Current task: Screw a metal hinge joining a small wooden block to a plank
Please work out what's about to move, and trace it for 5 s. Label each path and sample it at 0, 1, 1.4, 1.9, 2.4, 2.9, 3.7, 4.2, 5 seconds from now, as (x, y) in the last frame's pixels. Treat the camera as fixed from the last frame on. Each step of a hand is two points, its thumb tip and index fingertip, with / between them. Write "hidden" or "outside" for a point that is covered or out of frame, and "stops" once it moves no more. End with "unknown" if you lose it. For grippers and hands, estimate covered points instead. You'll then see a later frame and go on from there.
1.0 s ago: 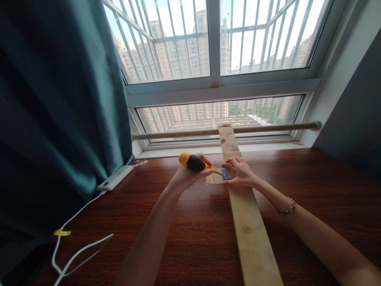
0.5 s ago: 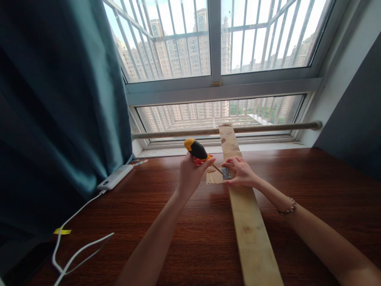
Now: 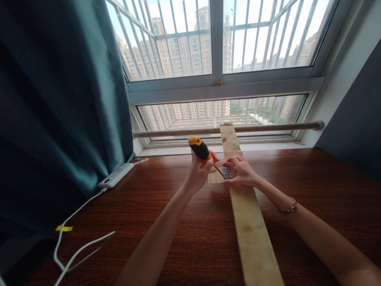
yellow and black screwdriver: (205, 155) (200, 170) (201, 170) (189, 153) (199, 156) (202, 157) (208, 151) (207, 150) (210, 148)
left hand: (215, 157)/(213, 155) (209, 169)/(211, 166) (209, 169)/(213, 167) (196, 146)/(194, 147) (206, 149)/(201, 152) (211, 152)/(206, 154) (218, 151)/(212, 148) (220, 145)/(213, 147) (221, 147)/(212, 140)

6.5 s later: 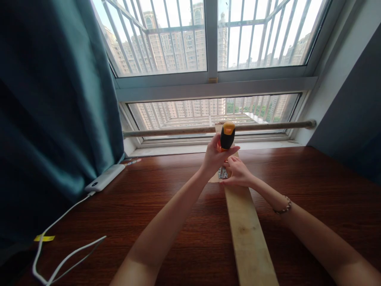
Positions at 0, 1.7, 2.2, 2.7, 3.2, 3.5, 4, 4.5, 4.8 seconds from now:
yellow and black screwdriver: (226, 146) (208, 151) (221, 155) (209, 149) (210, 157) (223, 163) (192, 142) (200, 148) (201, 148)
left hand: (241, 148)/(231, 142) (214, 153)/(212, 148) (228, 158)/(226, 153) (216, 156)/(214, 149) (218, 163)/(215, 155) (226, 171)/(225, 157) (191, 142)/(190, 136) (201, 149)/(200, 143) (202, 149)/(200, 144)

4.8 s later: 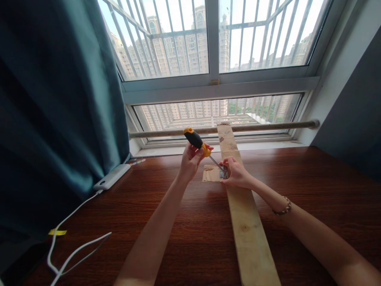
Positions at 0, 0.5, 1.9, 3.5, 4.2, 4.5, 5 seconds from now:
yellow and black screwdriver: (203, 148) (208, 150) (220, 149) (231, 161) (235, 156) (231, 152) (190, 179)
left hand: (204, 149)/(203, 144) (211, 153)/(209, 147) (231, 155)/(223, 147) (240, 172)/(234, 156) (235, 161)/(231, 139) (235, 159)/(234, 142) (201, 172)/(200, 170)

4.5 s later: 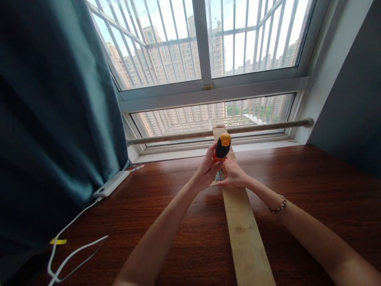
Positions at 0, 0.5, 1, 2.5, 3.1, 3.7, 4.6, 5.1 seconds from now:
yellow and black screwdriver: (220, 155) (186, 183) (194, 190) (258, 271) (315, 223) stops
left hand: (224, 162)/(223, 146) (196, 175)/(196, 173) (203, 183)/(201, 182) outside outside (250, 282)/(273, 270) (248, 281)/(269, 266) (246, 266)/(257, 242)
right hand: (218, 184)/(216, 163) (218, 185)/(216, 166) (220, 187)/(215, 161) outside/(262, 285) (324, 240)/(325, 232) (316, 236)/(320, 228) (321, 241)/(323, 227) (302, 235)/(305, 215)

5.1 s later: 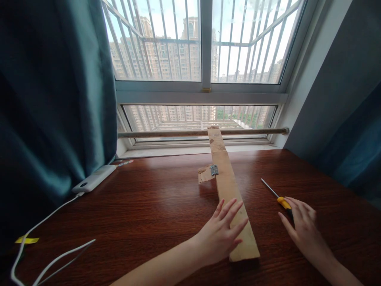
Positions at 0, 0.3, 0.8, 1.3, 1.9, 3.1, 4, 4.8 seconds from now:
small wooden block: (205, 175) (205, 175) (205, 172) (205, 168) (207, 166) (223, 161) (223, 161) (224, 165)
left hand: (239, 239)/(247, 220) (214, 195)/(209, 183) (202, 186)/(198, 179) (202, 184)/(197, 174) (205, 186)/(204, 175) (229, 194)/(228, 181) (236, 198)/(232, 181) (229, 214)/(230, 200)
right hand: (279, 215)/(282, 200) (232, 200)/(225, 191) (214, 189)/(209, 183) (214, 189)/(209, 180) (211, 201)/(208, 182) (235, 183)/(236, 167) (230, 187)/(232, 172) (244, 207)/(237, 202)

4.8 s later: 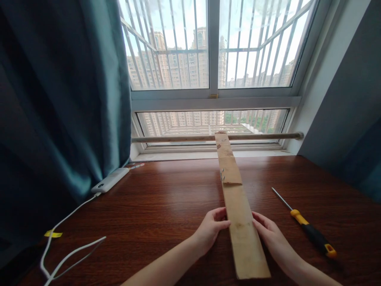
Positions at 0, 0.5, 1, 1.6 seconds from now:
long wooden plank: (233, 187) (241, 188) (305, 179) (311, 180)
small wooden block: (231, 172) (238, 174) (300, 166) (305, 168)
left hand: (236, 225)/(237, 210) (248, 231)/(242, 215) (330, 227)/(310, 211) (331, 210)/(317, 208)
right hand: (252, 218)/(245, 212) (264, 221)/(254, 216) (346, 220)/(330, 214) (347, 215)/(336, 208)

